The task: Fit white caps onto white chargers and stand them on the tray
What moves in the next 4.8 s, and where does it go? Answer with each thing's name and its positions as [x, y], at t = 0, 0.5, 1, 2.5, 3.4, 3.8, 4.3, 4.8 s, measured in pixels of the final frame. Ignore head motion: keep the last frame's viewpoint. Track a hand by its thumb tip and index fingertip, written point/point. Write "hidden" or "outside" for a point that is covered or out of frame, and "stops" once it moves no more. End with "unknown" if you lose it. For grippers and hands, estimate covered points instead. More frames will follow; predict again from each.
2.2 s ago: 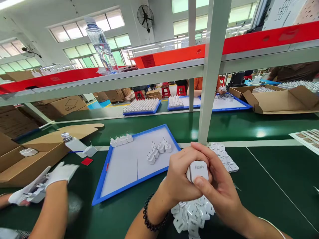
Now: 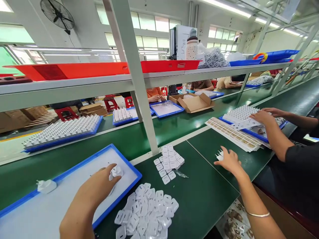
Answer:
pair of white chargers: [116, 173] [86, 207] stops
pair of white chargers: [221, 156] [170, 160] [137, 168] [89, 172] [91, 172] [89, 177] [115, 181] [109, 176]
white square cap: hidden hidden hidden hidden hidden [135, 172] [142, 155] [148, 156]
left hand: [118, 173]/[115, 165] [164, 176]/[174, 156] [145, 166]/[152, 153] [124, 161]/[118, 149] [124, 162]/[117, 149] [128, 169]/[123, 155] [146, 180]/[142, 163] [141, 169]/[133, 154]
right hand: [215, 160]/[221, 147] [171, 168]/[173, 142] [141, 170]/[141, 140] [145, 198]/[141, 197] [145, 196]/[146, 198] [136, 169]/[141, 174] [144, 155]/[143, 159] [143, 158]/[148, 152]

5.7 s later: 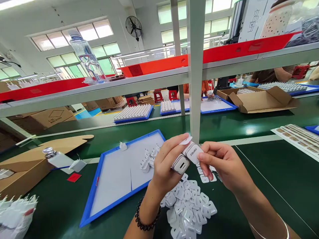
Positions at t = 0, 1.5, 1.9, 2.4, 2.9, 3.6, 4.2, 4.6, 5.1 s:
pair of white chargers: [186, 159] [190, 161] [189, 159] [185, 160] [186, 155] [190, 161] [184, 152] [186, 153] [186, 154]
white square cap: [194, 153] [197, 155] [195, 153] [193, 157] [192, 150] [196, 156] [190, 146] stops
white square cap: [186, 140] [192, 143] [191, 143] [190, 143] [192, 144] [194, 146] [184, 159] stops
left hand: [188, 156]/[191, 143] [190, 159]/[197, 146] [196, 160]/[198, 145] [202, 171]/[197, 149] [200, 161]/[195, 144] [191, 158]/[200, 151] [190, 153]/[190, 139] [189, 153]/[192, 141] [186, 153]/[192, 142]
right hand: [196, 154]/[202, 165] [196, 150]/[209, 165] [193, 150]/[216, 164] [195, 146]/[204, 167] [195, 149]/[200, 161] [193, 146]/[193, 145] [185, 165]/[193, 171] [187, 158]/[194, 170] [187, 159]/[196, 173]

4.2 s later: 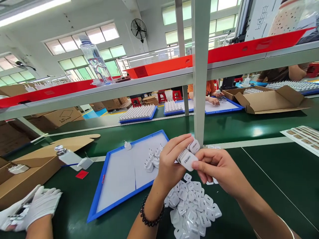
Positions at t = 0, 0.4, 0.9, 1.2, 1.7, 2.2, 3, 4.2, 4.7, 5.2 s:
pair of white chargers: [188, 153] [190, 154] [190, 155] [190, 155] [192, 155] [191, 155] [191, 157] [193, 155] [193, 154] [196, 159]
white square cap: [194, 147] [195, 147] [195, 147] [195, 147] [196, 147] [195, 147] [195, 149] [197, 147] [198, 148] [203, 156]
left hand: [194, 154]/[194, 140] [193, 154]/[196, 142] [190, 154]/[197, 142] [190, 154]/[196, 142] [191, 154]/[198, 143] [190, 154]/[198, 143] [188, 156]/[199, 147] [191, 154]/[199, 144] [195, 155]/[200, 144] [208, 164]/[206, 147]
right hand: [189, 165]/[197, 172] [191, 159]/[198, 171] [191, 160]/[200, 174] [189, 158]/[197, 172] [188, 159]/[202, 173] [187, 158]/[198, 171] [188, 159]/[198, 172] [190, 154]/[198, 170] [192, 154]/[210, 170] [191, 157]/[193, 131]

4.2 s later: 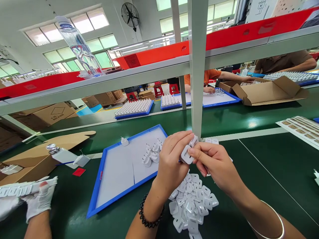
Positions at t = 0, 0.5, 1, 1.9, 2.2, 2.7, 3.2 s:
pair of white chargers: [190, 149] [190, 148] [193, 154] [194, 158] [168, 146] [131, 173] [146, 160]
white square cap: [194, 141] [195, 142] [201, 150] [202, 155] [175, 142] hidden hidden
white square cap: [187, 155] [186, 152] [185, 158] [185, 160] [161, 150] hidden hidden
left hand: [188, 149]/[196, 137] [192, 149]/[197, 138] [205, 158]/[204, 141] [205, 162]/[203, 145] [177, 150]/[174, 135] [135, 164]/[132, 164] [145, 156]/[143, 156]
right hand: [187, 149]/[195, 164] [189, 149]/[207, 164] [188, 152]/[190, 124] [179, 169]/[185, 141] [184, 163]/[184, 130] [192, 148]/[189, 148] [189, 150]/[189, 153]

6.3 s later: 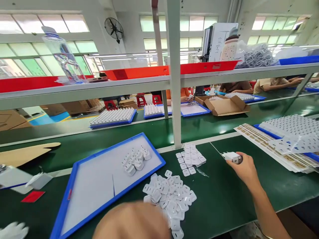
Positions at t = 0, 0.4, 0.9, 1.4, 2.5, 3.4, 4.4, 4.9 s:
pair of white chargers: [232, 157] [179, 152] [149, 142] [148, 144] [168, 153] [169, 158] [170, 157] [168, 155]
white square cap: hidden hidden hidden [165, 163] [191, 128] [175, 152] [175, 151] [174, 150]
left hand: outside/[190, 220] [175, 153]/[185, 139] [160, 143]/[151, 128] [160, 148]/[155, 134] [181, 162]/[178, 143] [171, 158]/[176, 143] [176, 160]/[177, 143] [179, 159]/[175, 142]
right hand: [227, 158]/[234, 152] [173, 157]/[171, 141] [162, 187]/[168, 183] [164, 164]/[168, 161] [192, 132]/[195, 145] [177, 153]/[186, 165] [174, 149]/[188, 163] [172, 149]/[193, 156]

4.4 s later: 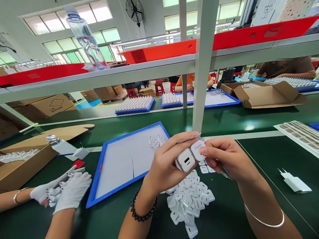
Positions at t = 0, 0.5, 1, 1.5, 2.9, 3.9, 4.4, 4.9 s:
pair of white chargers: [191, 157] [190, 153] [193, 151] [195, 151] [192, 154] [196, 147] [190, 144] [196, 149]
white square cap: [199, 150] [197, 147] [201, 147] [203, 150] hidden [200, 139] [196, 139] [203, 143]
white square cap: [190, 137] [187, 135] [190, 134] [195, 134] [195, 155] [194, 154] [185, 149] [190, 155]
left hand: [200, 161]/[203, 141] [202, 159]/[200, 140] [207, 159]/[204, 138] [208, 162]/[206, 143] [196, 150]/[203, 136] [197, 150]/[201, 134] [200, 147]/[198, 131] [202, 150]/[203, 135]
right hand: [199, 148]/[215, 167] [196, 147]/[222, 159] [202, 142]/[214, 149] [203, 132]/[203, 134] [197, 154]/[199, 149] [193, 152]/[207, 144] [194, 144]/[204, 138] [186, 149]/[191, 127]

